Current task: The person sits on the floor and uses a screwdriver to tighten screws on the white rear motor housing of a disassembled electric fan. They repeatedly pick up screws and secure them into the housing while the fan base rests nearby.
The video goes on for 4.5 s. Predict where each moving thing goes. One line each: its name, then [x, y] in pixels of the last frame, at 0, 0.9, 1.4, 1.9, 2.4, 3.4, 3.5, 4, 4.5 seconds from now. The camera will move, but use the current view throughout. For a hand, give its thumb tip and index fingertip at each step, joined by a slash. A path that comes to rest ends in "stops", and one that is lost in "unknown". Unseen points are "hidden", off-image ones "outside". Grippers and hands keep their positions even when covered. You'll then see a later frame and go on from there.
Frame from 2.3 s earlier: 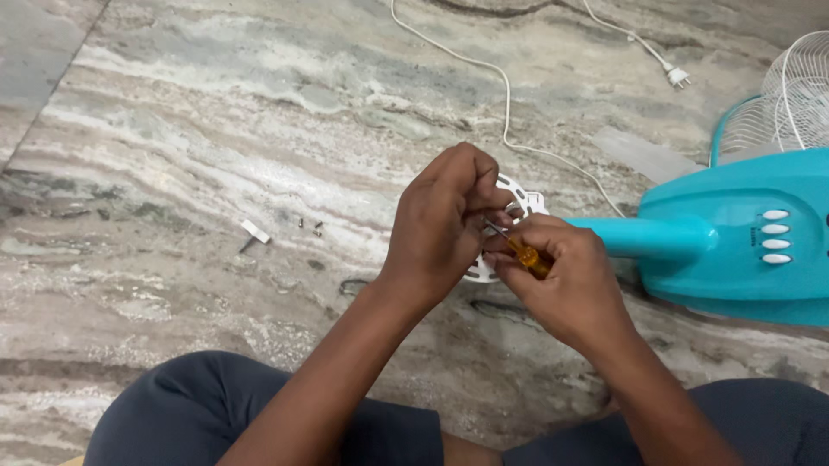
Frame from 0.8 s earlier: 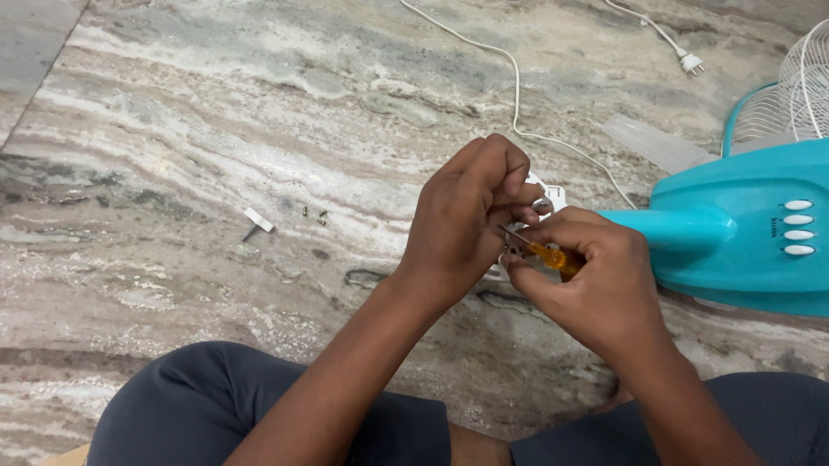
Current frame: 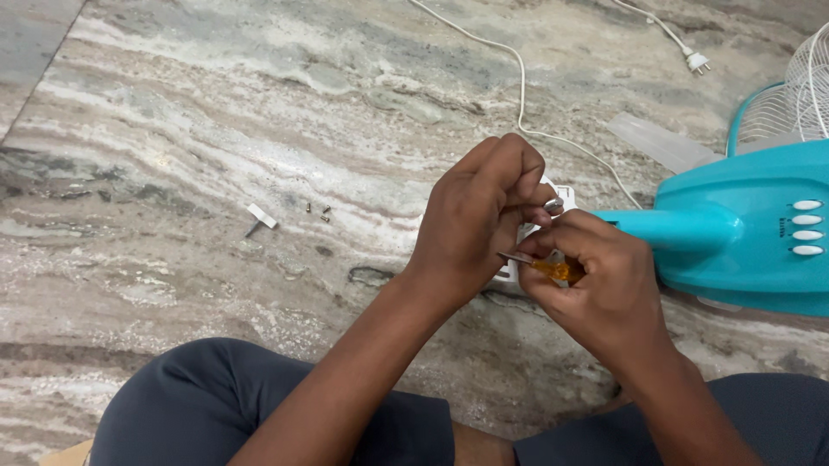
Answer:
amber-handled screwdriver: [547, 267] [576, 281] [583, 263] [549, 262] [572, 270] [559, 274] [559, 274] [562, 277] [575, 271]
left hand: [528, 197]/[527, 188] [532, 201]/[528, 196] [529, 204]/[525, 191] [544, 196]/[533, 191] [539, 203]/[535, 193] [551, 217]/[531, 198] [554, 215]/[535, 198] [554, 214]/[542, 199] [547, 220]/[539, 206]
right hand: [525, 267]/[528, 247] [534, 269]/[538, 252] [535, 259]/[539, 246] [557, 268]/[532, 242] [541, 261]/[539, 242] [532, 262]/[569, 246] [530, 260]/[569, 244] [533, 265]/[568, 250] [540, 261]/[581, 243]

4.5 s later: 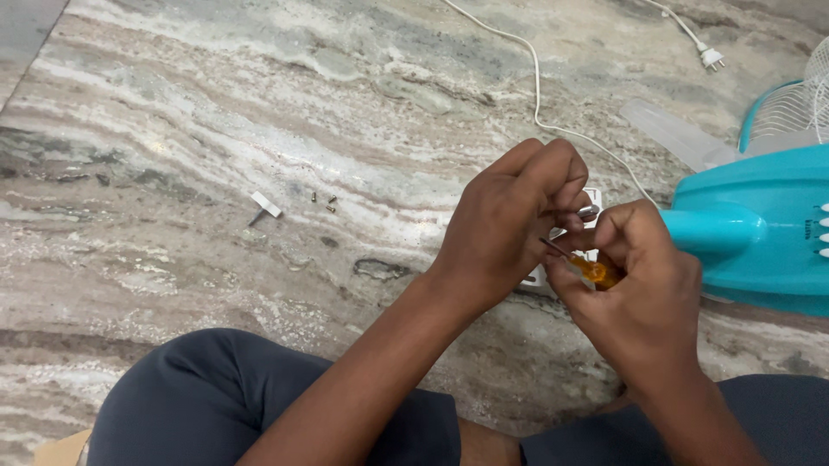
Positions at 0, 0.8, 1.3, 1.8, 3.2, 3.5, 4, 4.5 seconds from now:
left hand: [564, 216]/[559, 201] [581, 213]/[560, 197] [572, 213]/[560, 200] [575, 215]/[563, 200] [574, 218]/[559, 202] [574, 218]/[560, 201] [567, 226]/[556, 205] [566, 216]/[557, 194]
right hand: [553, 257]/[598, 240] [547, 255]/[600, 233] [547, 254]/[602, 224] [551, 259]/[611, 221] [546, 258]/[604, 213] stops

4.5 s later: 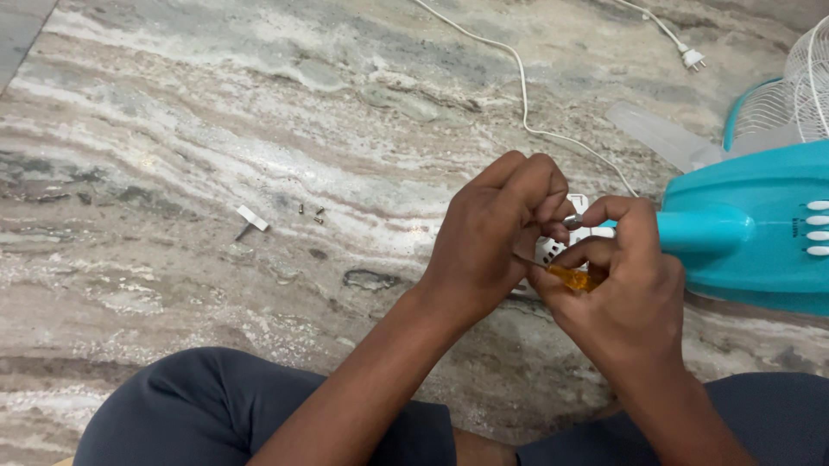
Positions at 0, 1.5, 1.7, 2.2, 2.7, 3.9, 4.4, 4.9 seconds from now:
amber-handled screwdriver: [567, 276] [609, 255] [601, 257] [608, 256] [608, 252] [591, 250] [590, 248] [593, 243]
left hand: [552, 225]/[542, 204] [531, 212]/[534, 211] [537, 213]/[538, 212] [535, 216]/[540, 212] [537, 212]/[541, 211] stops
right hand: [533, 262]/[593, 216] [606, 265]/[611, 242] [597, 269]/[600, 247] [609, 265]/[611, 247] [618, 261]/[624, 227] [612, 251]/[614, 212] [590, 252]/[613, 237] [584, 241]/[595, 191]

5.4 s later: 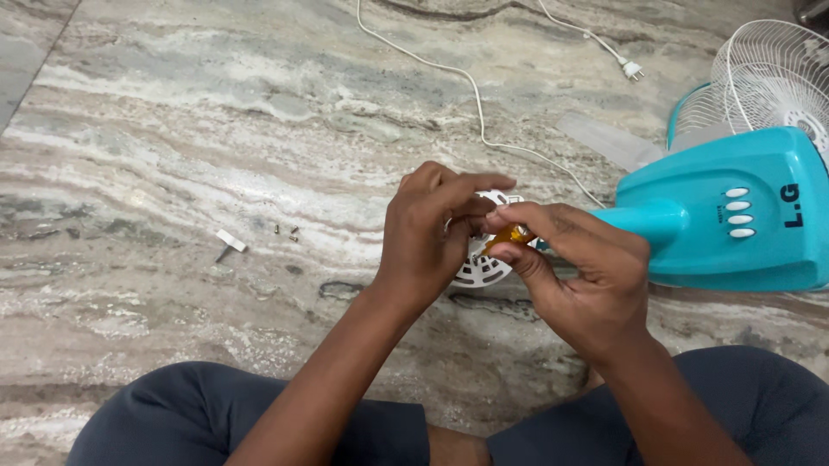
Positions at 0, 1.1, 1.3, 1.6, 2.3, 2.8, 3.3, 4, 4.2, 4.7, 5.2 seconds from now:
left hand: [475, 215]/[506, 180] [483, 221]/[510, 206] [490, 222]/[515, 210] [485, 222]/[517, 206] [486, 221]/[514, 207] [483, 218]/[512, 204] [485, 220]/[511, 209] [486, 219]/[512, 205] stops
right hand: [493, 244]/[497, 204] [514, 254]/[510, 212] [505, 256]/[519, 195] [502, 245]/[513, 198] [496, 254]/[499, 203] [507, 254]/[518, 216] [513, 233]/[511, 207] [516, 240]/[503, 209] [517, 235]/[512, 212] [494, 253]/[515, 216] [505, 257]/[502, 223]

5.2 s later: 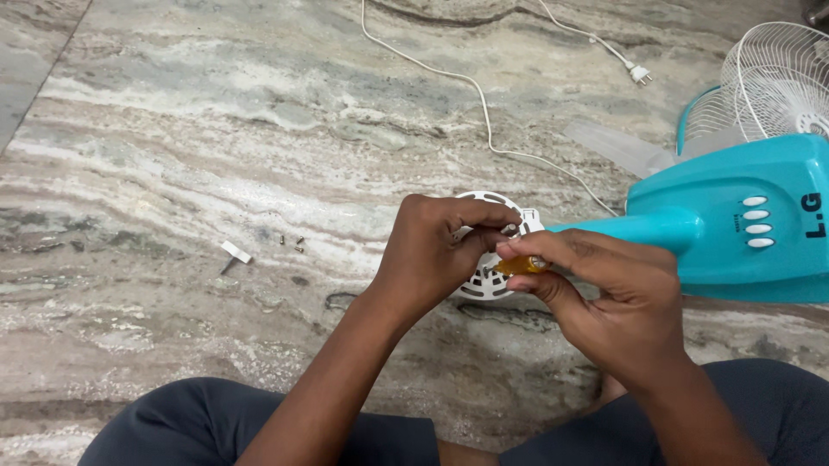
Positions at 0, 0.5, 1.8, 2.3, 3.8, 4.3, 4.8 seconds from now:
amber-handled screwdriver: [517, 265] [525, 258] [518, 268] [529, 258] [551, 249] [552, 253] [567, 259]
white round fan motor housing: [486, 246] [486, 244] [486, 249] [484, 253] [481, 261] [481, 271] [482, 269]
left hand: [496, 232]/[515, 216] [501, 234]/[510, 216] [497, 241]/[503, 224] [498, 243]/[506, 224] [469, 326]/[444, 214] stops
right hand: [515, 272]/[512, 238] [520, 267]/[517, 231] [508, 269]/[504, 245] [503, 250]/[525, 219] [534, 282]/[526, 235] [543, 282]/[525, 240] [537, 303]/[522, 207]

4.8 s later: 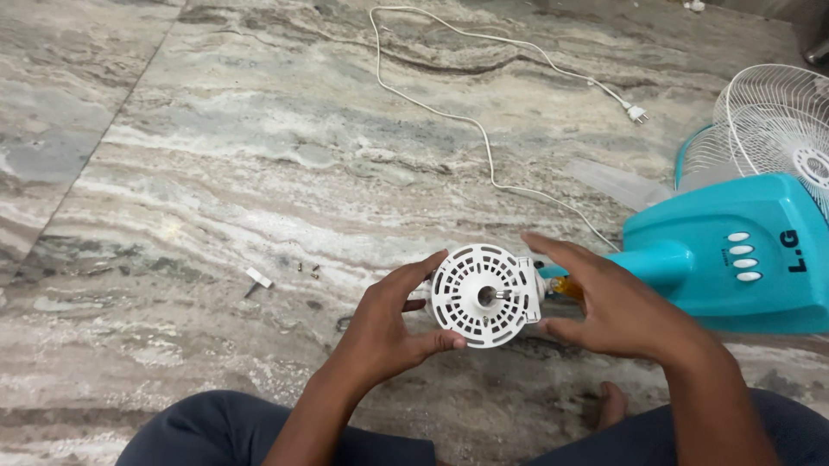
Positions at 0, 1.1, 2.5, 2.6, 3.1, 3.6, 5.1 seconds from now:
amber-handled screwdriver: [565, 287] [545, 337] [538, 297] [536, 297] [569, 277] stops
left hand: [468, 349]/[447, 249] [476, 358]/[457, 251] [444, 319]/[417, 220] [377, 258]/[365, 221] [290, 263]/[276, 253] [282, 264]/[281, 262] [297, 253]/[288, 260]
right hand: [536, 328]/[522, 237] [494, 301]/[501, 296] [493, 303]/[495, 267] [493, 306]/[494, 270] [524, 292]/[528, 261] [524, 279]/[528, 258] [527, 272]/[529, 257]

